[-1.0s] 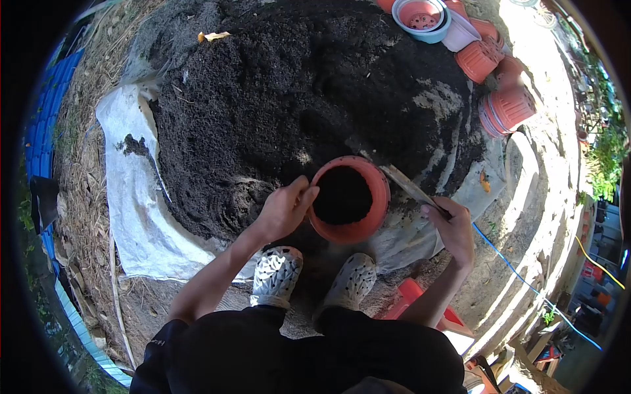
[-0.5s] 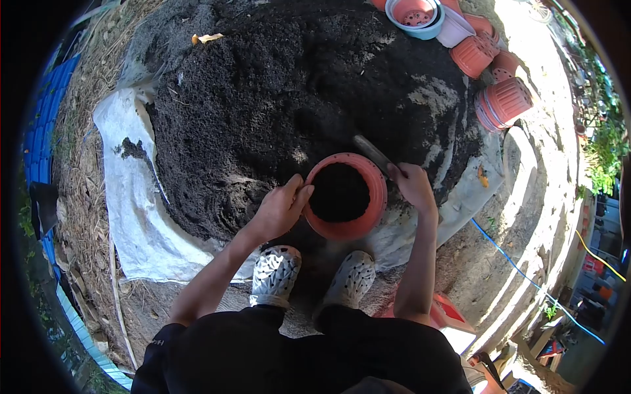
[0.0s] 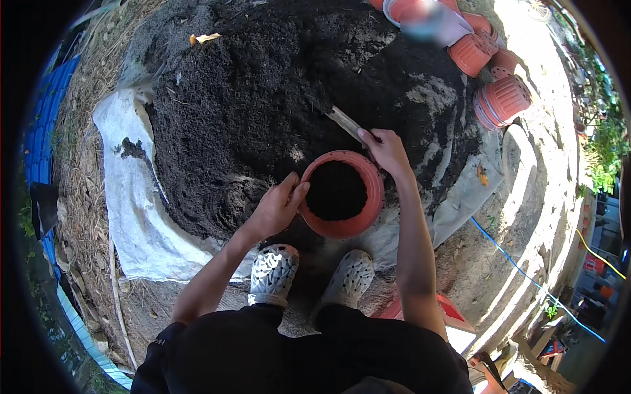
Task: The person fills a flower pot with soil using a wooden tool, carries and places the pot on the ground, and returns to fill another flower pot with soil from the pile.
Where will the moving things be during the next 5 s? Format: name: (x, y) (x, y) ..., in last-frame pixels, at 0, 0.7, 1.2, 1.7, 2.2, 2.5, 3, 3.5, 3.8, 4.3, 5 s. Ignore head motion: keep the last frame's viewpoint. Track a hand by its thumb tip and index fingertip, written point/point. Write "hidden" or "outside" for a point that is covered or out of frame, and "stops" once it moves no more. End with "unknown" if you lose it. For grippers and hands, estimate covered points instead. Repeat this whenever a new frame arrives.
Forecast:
flat wooden scooping tool: (347, 124) (331, 108) (334, 113) (397, 168) (402, 157) (426, 151) (359, 129) (349, 127) (346, 132) (395, 176) (366, 154)
left hand: (306, 185)/(298, 194) (307, 185)/(298, 193) (304, 186)/(297, 194) (304, 180)/(297, 192) (312, 183)/(302, 189) (300, 178)/(291, 181) (306, 184)/(296, 189) (306, 181)/(297, 188) (305, 180)/(295, 187) (311, 185)/(299, 191) (306, 198)/(295, 201)
right hand: (361, 131)/(368, 148) (330, 102)/(340, 119) (343, 111)/(353, 133) (416, 182)/(418, 201) (422, 202)/(423, 196) (430, 180)/(427, 189) (374, 141)/(378, 157) (359, 133)/(369, 150) (363, 142)/(369, 159) (421, 206)/(422, 196) (392, 158)/(408, 178)

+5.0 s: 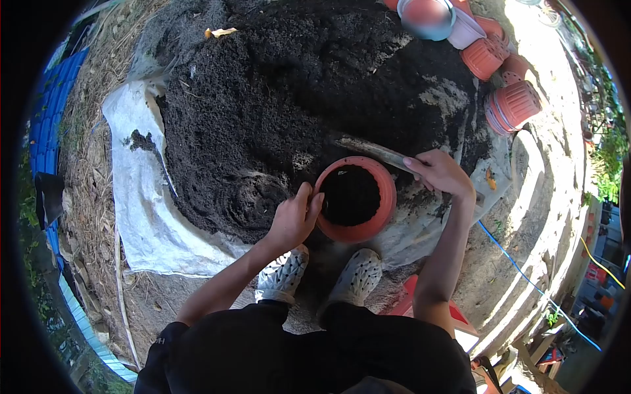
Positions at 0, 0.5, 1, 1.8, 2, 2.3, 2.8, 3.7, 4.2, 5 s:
terracotta-colored plastic flower pot: (354, 199) (352, 196) (345, 179) (355, 195) (354, 193) stops
flat wooden scooping tool: (381, 154) (348, 138) (391, 183) (386, 160) (363, 145) (373, 141) (404, 182) (406, 203) (392, 149) (400, 180)
left hand: (320, 196)/(309, 199) (320, 191)/(309, 195) (306, 162)/(301, 174) (321, 190)/(310, 194) (321, 187)/(310, 191) (318, 184)/(308, 189) (315, 172)/(308, 177) (318, 176)/(308, 178) (320, 180)/(309, 182) (316, 175)/(308, 181)
right hand: (406, 159)/(421, 179) (350, 135)/(367, 150) (419, 197)/(427, 202) (399, 169)/(401, 178) (369, 147)/(370, 153) (393, 156)/(394, 166) (428, 213)/(430, 207) (436, 226)/(439, 217) (406, 174)/(415, 178) (423, 206)/(431, 205)

